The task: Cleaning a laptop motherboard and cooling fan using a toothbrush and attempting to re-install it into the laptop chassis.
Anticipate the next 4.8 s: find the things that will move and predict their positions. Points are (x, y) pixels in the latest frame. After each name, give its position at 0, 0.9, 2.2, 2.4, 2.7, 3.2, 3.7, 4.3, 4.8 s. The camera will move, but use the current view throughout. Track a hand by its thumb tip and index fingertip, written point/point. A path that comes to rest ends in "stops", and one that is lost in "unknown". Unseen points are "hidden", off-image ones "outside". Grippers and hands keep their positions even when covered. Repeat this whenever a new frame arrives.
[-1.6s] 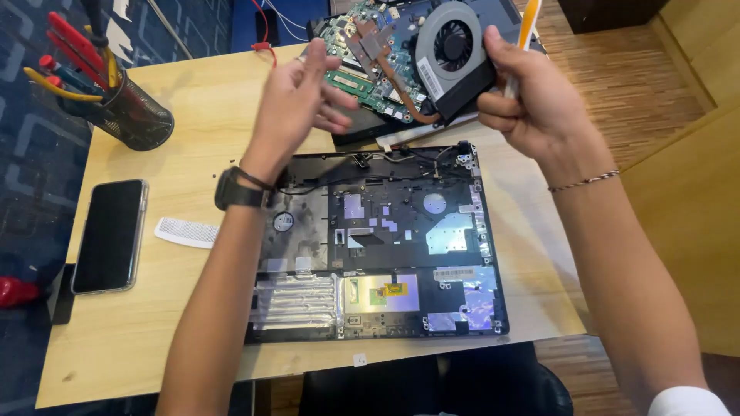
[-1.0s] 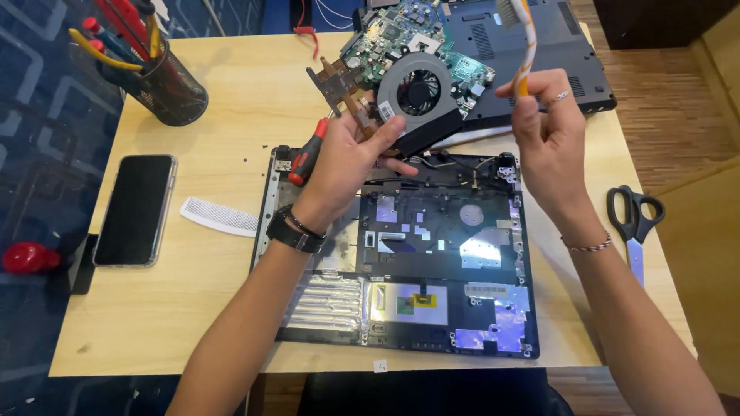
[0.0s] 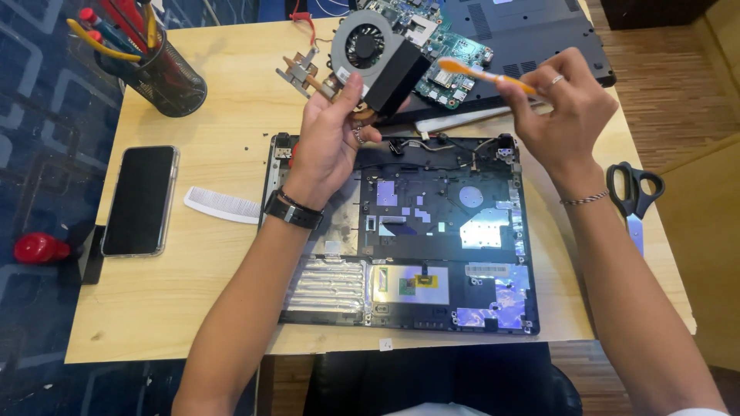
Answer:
laptop cooling fan with copper heatsink: (368, 64) (364, 62) (364, 60) (363, 63) (354, 58) (371, 72) (388, 86) (403, 97) (390, 93)
orange and white toothbrush: (509, 82) (500, 76) (460, 82) (465, 83) (436, 126) (405, 156) (497, 111) (515, 104) (502, 98)
left hand: (361, 76)/(368, 76) (352, 71)/(358, 69) (360, 64)/(371, 60) (360, 63)/(369, 63) (330, 50)/(329, 43) (347, 84)/(344, 80) (383, 105)/(419, 94) (401, 118)/(422, 103) (388, 110)/(413, 100)
right hand: (496, 78)/(522, 87) (496, 79)/(511, 87) (455, 84)/(466, 91) (467, 88)/(479, 98) (421, 159)/(450, 135) (395, 209)/(423, 153) (484, 143)/(514, 112) (509, 112)/(532, 120) (497, 105)/(513, 118)

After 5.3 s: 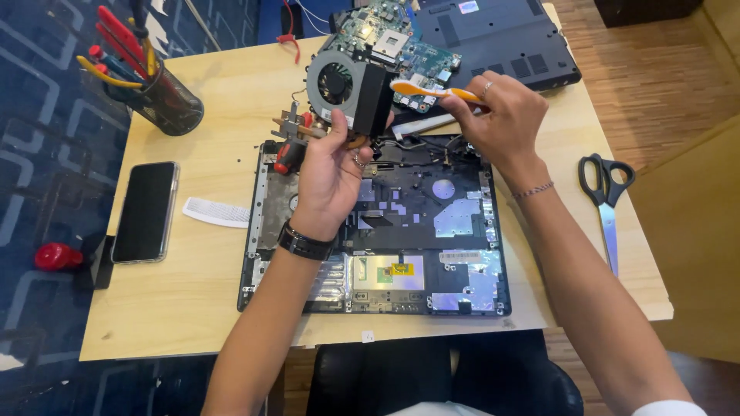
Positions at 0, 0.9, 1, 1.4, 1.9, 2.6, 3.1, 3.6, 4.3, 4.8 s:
orange and white toothbrush: (451, 94) (484, 72) (441, 116) (467, 86) (425, 129) (455, 116) (442, 112) (415, 130) (442, 106) (447, 99)
left hand: (341, 112)/(370, 103) (332, 111)/(328, 100) (328, 114)/(332, 114) (336, 116)/(340, 113) (333, 118)/(336, 115) (336, 111)/(350, 112) (325, 103)/(348, 99) (336, 117)/(357, 117) (351, 105)/(367, 107) (341, 106)/(372, 108)
right hand: (443, 101)/(473, 110) (482, 72)/(491, 78) (435, 120)/(442, 109) (462, 93)/(472, 91) (420, 130)/(435, 120) (453, 120)/(460, 111) (439, 117)/(445, 110) (414, 133)/(419, 130) (439, 104)/(444, 109) (446, 98)/(454, 102)

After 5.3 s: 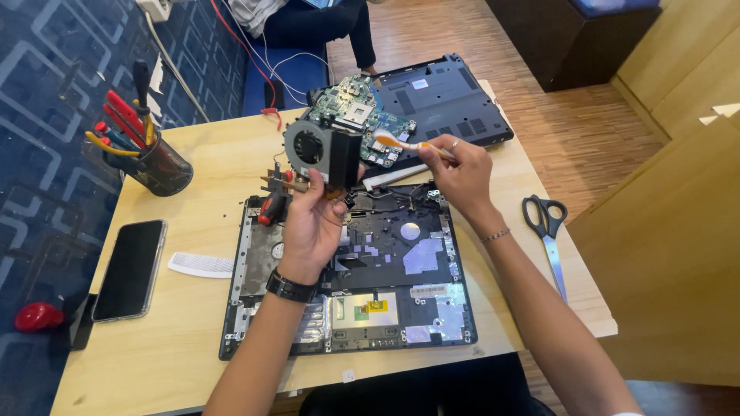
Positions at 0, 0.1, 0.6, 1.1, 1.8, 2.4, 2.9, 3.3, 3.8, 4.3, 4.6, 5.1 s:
laptop cooling fan with copper heatsink: (320, 156) (331, 159) (333, 159) (322, 156) (323, 157) (309, 149) (304, 149) (310, 150) (318, 153) (307, 154) (319, 156) (319, 156)
orange and white toothbrush: (419, 147) (405, 158) (414, 155) (412, 156) (403, 162) (419, 143) (401, 150) (411, 148) (396, 163) (403, 152) (392, 169) (375, 174)
left hand: (312, 162)/(338, 159) (328, 166)/(349, 167) (326, 165)/(343, 161) (316, 163)/(329, 163) (314, 164)/(328, 161) (301, 158)/(322, 156) (298, 159)/(319, 157) (303, 159)/(328, 156) (312, 179)/(328, 176) (299, 167)/(318, 164) (310, 180)/(325, 178) (309, 174)/(327, 171)
right hand: (417, 147)/(422, 153) (399, 157)/(407, 162) (409, 154)/(413, 162) (409, 156)/(417, 162) (402, 161)/(408, 169) (416, 145)/(428, 159) (402, 149)/(411, 165) (413, 149)/(421, 161) (392, 164)/(404, 170) (403, 153)/(414, 160) (390, 169)/(397, 173) (375, 172)/(382, 174)

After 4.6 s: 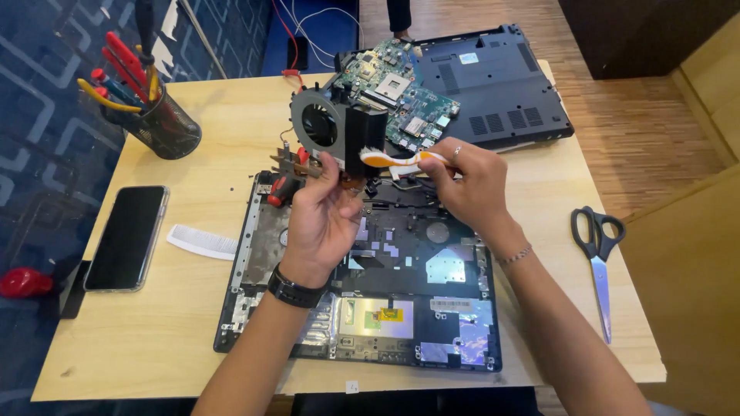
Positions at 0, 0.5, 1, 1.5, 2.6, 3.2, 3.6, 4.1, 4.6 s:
laptop cooling fan with copper heatsink: (333, 134) (333, 134) (341, 137) (357, 142) (355, 138) (406, 142) (407, 130) (356, 147) (344, 141)
orange and white toothbrush: (416, 158) (396, 162) (425, 150) (453, 143) (462, 145) (493, 111) (503, 112) (429, 166) (439, 141)
left hand: (320, 161)/(338, 160) (320, 154)/(341, 153) (326, 149)/(346, 150) (344, 157)/(360, 157) (337, 156)/(346, 147) (389, 170)/(419, 139) (343, 143)/(319, 75) (342, 155)/(342, 141) (325, 150)/(327, 142)
right hand: (415, 158)/(421, 162) (398, 161)/(404, 163) (425, 153)/(425, 156) (455, 145)/(449, 149) (461, 150)/(478, 151) (459, 137)/(437, 166) (438, 142)/(463, 155) (428, 167)/(439, 172) (440, 139)/(455, 140)

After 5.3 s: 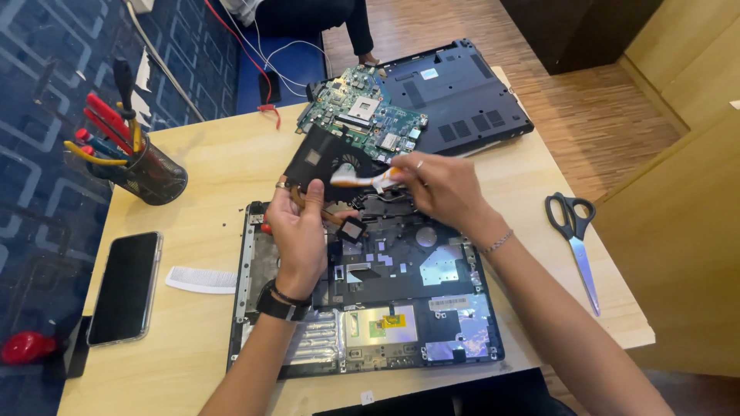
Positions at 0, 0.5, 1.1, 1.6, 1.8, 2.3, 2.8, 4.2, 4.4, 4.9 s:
laptop cooling fan with copper heatsink: (331, 170) (329, 169) (336, 169) (342, 171) (342, 173) (360, 179) (356, 179) (354, 174) (336, 171) (350, 175)
orange and white toothbrush: (385, 178) (398, 183) (421, 159) (396, 173) (403, 169) (399, 189) (435, 167) (399, 183) (423, 167) (397, 180)
left hand: (315, 183)/(314, 176) (312, 178)/(312, 169) (317, 180)/(317, 171) (326, 183)/(327, 175) (326, 184)/(326, 175) (346, 190)/(348, 173) (338, 187)/(334, 169) (337, 186)/(331, 170) (323, 179)/(320, 170) (332, 184)/(326, 171)
right hand: (394, 173)/(390, 166) (411, 183)/(403, 183) (428, 163)/(427, 165) (400, 177)/(406, 177) (410, 171)/(405, 163) (371, 200)/(420, 201) (410, 171)/(461, 186) (372, 198)/(421, 192) (395, 177)/(449, 177) (376, 194)/(433, 182)

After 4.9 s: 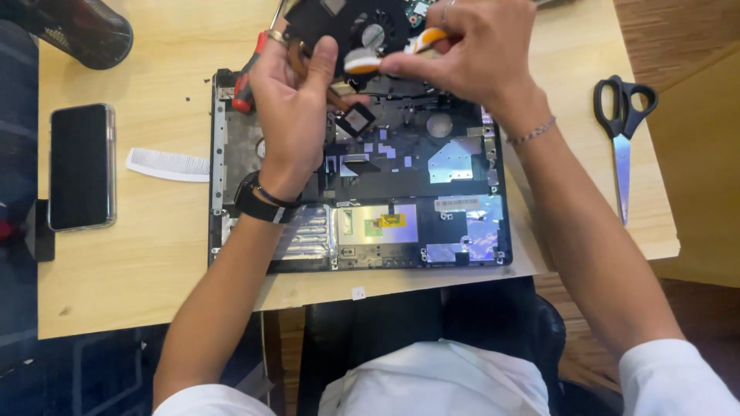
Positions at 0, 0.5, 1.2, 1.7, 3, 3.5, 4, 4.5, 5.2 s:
laptop cooling fan with copper heatsink: (350, 28) (332, 32) (333, 15) (340, 14) (331, 15) (347, 15) (333, 20) (343, 17) (333, 12)
orange and white toothbrush: (414, 47) (439, 17) (409, 49) (428, 36) (455, 20) (414, 47) (434, 31) (414, 44) (416, 44)
left hand: (325, 38)/(316, 20) (306, 26)/(299, 9) (311, 27)/(311, 20) (318, 31)/(317, 49) (311, 31)/(308, 15) (322, 34)/(321, 21) (313, 36)/(311, 17) (318, 34)/(318, 19) (309, 28)/(310, 23)
right hand: (383, 66)/(461, 52) (404, 44)/(455, 49) (372, 68)/(451, 58) (389, 61)/(471, 49) (414, 40)/(477, 53) (390, 50)/(452, 62) (399, 43)/(462, 59) (387, 48)/(447, 61) (386, 50)/(448, 57)

